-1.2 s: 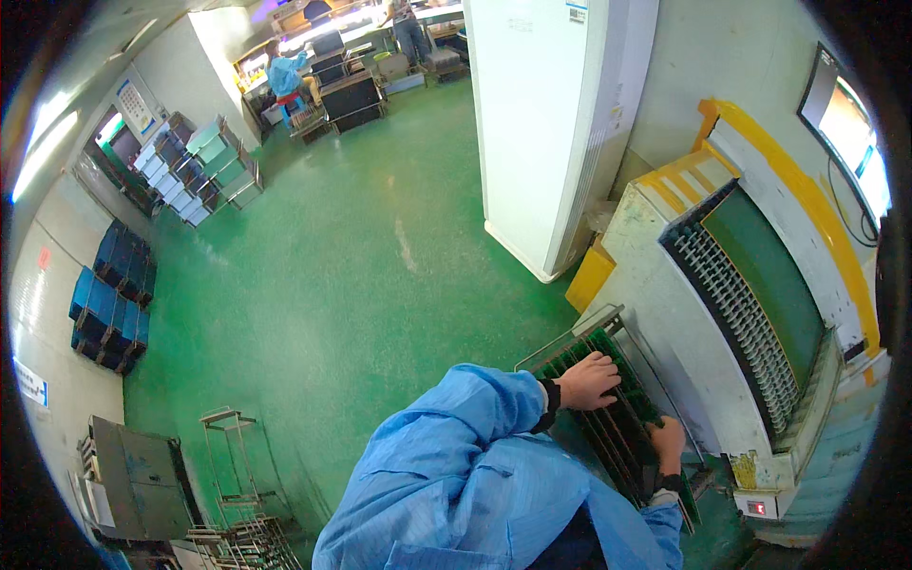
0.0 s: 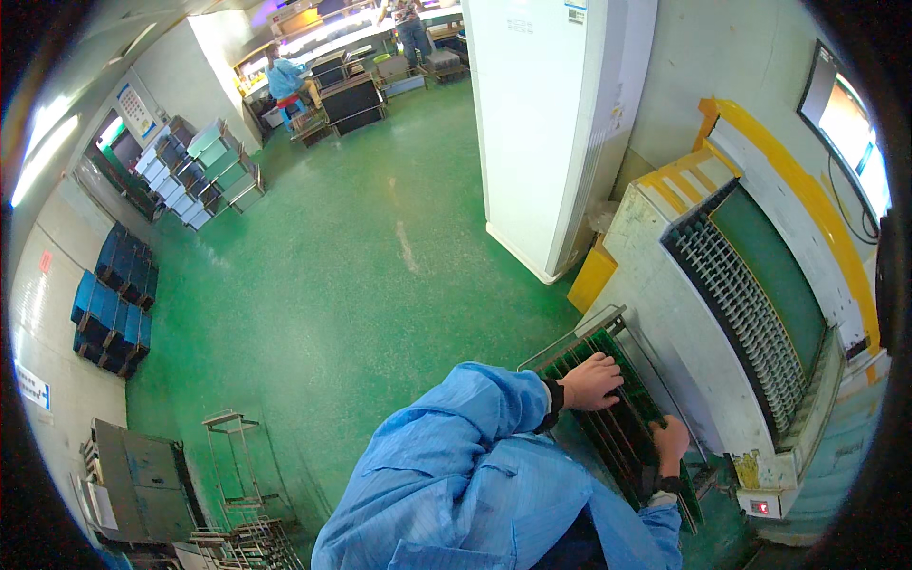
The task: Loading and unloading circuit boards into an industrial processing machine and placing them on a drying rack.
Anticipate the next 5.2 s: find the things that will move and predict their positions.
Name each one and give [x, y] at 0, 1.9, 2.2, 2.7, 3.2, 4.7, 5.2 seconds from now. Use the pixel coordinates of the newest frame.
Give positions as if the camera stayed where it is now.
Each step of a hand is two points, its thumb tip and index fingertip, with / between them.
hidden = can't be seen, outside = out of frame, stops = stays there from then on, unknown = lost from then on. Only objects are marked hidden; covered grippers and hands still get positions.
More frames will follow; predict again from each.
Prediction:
green circuit board: [644, 405] [645, 402] [645, 401] [647, 400] [649, 399] [770, 313] [748, 318]
right hand: [652, 426]/[663, 423] [651, 425]/[664, 420] [652, 424]/[664, 419] [652, 423]/[664, 418] [653, 421]/[666, 416] [789, 430]/[806, 408] [756, 389]/[750, 383]

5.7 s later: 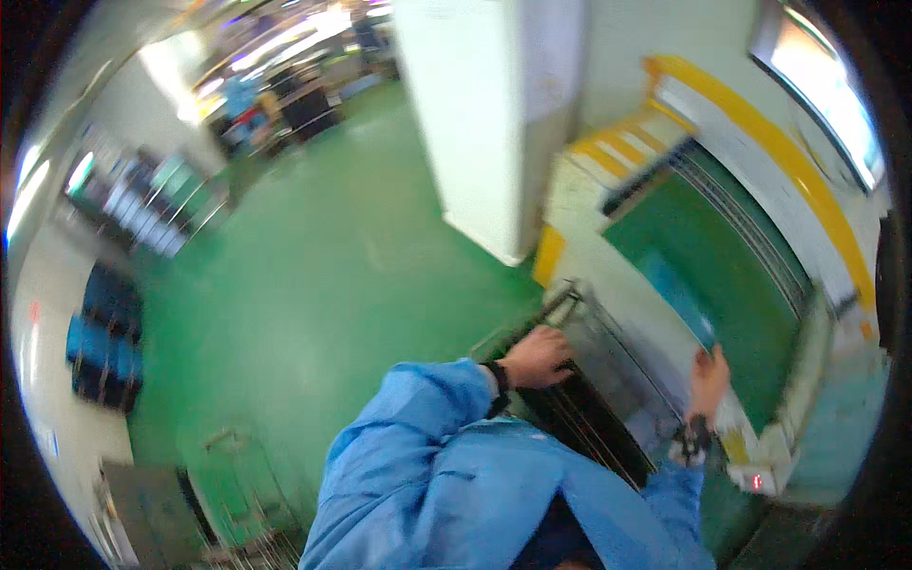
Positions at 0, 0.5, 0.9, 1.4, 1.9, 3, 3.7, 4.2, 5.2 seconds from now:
green circuit board: [712, 285] [759, 265] [754, 258] [720, 255] [720, 263] [673, 245] stops
right hand: [710, 348]/[705, 345] [707, 329]/[690, 326] [716, 317]/[728, 311] [718, 311]/[729, 301] [697, 317]/[705, 303] [609, 385]/[616, 394] [616, 379]/[625, 392] [610, 386]/[619, 389] [607, 389]/[620, 387]

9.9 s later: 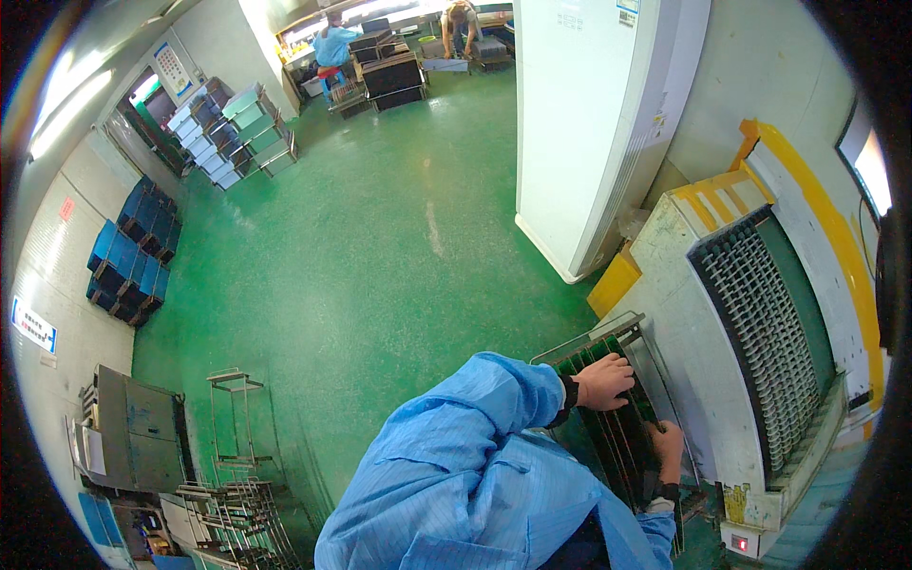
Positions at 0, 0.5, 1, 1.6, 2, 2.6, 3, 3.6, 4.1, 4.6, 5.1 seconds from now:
right hand: [645, 425]/[655, 428] [647, 424]/[656, 430] [648, 424]/[657, 429] [644, 424]/[654, 428] [647, 423]/[656, 430] [647, 423]/[656, 431] [647, 424]/[656, 429] [646, 430]/[654, 429] [693, 429]/[691, 430] [657, 433]/[660, 432] [659, 435]/[663, 432]

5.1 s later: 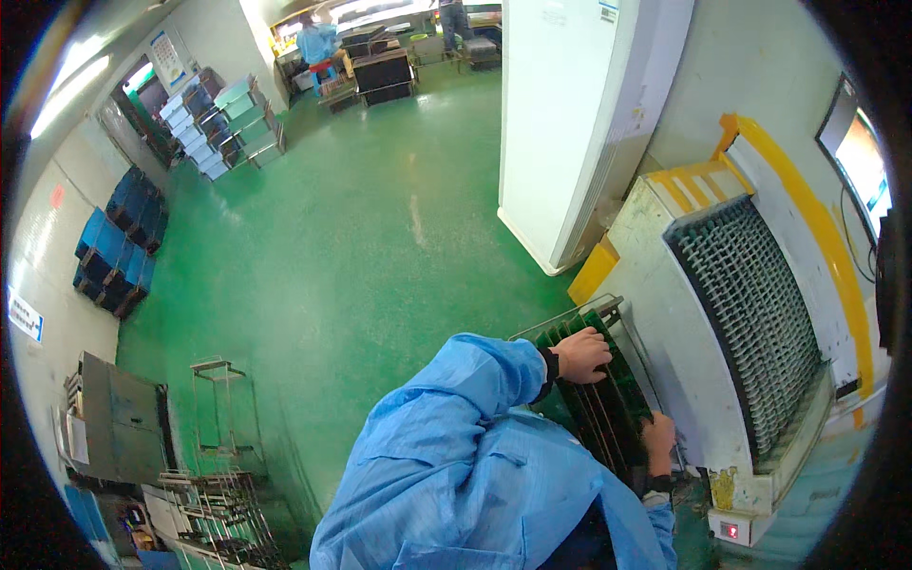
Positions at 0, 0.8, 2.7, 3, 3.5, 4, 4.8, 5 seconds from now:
green circuit board: [634, 392] [766, 364] [783, 307] [783, 302] [788, 292] stops
left hand: [600, 378]/[599, 365] [597, 379]/[596, 367] [582, 375]/[586, 362] [586, 376]/[590, 363] [591, 379]/[596, 365] stops
right hand: [640, 421]/[644, 418] [791, 455]/[799, 449] [737, 321]/[751, 317] [747, 319]/[762, 316] [724, 331]/[736, 318] [620, 419]/[623, 414] [628, 418]/[628, 426] [628, 418]/[628, 428]

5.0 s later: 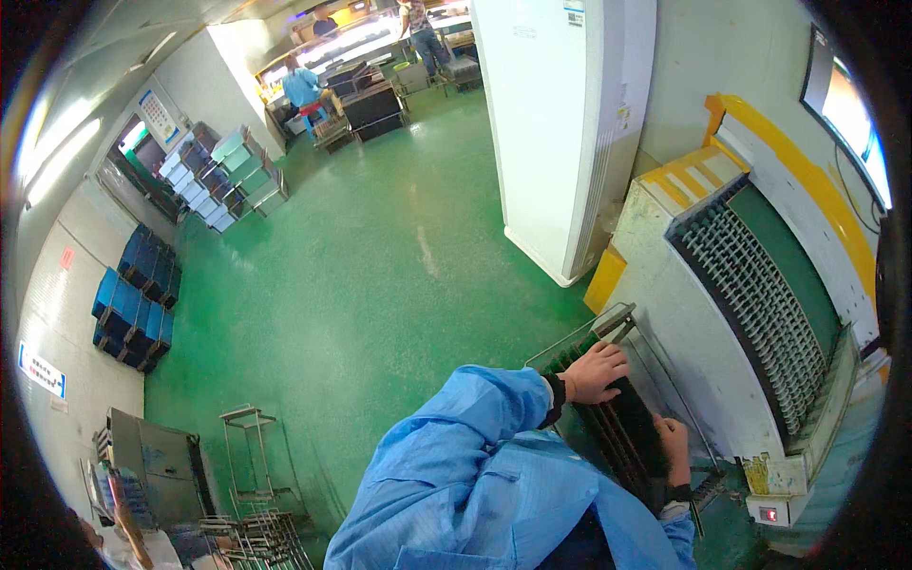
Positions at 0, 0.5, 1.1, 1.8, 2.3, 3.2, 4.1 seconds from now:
green circuit board: [638, 413] [646, 410] [641, 405] [730, 366] [785, 293] [775, 316] [767, 302]
right hand: [654, 419]/[655, 428] [663, 413]/[663, 423] [654, 426]/[661, 425] [780, 431]/[791, 424] [789, 398]/[793, 388] [764, 361]/[760, 364] [761, 356]/[758, 347]

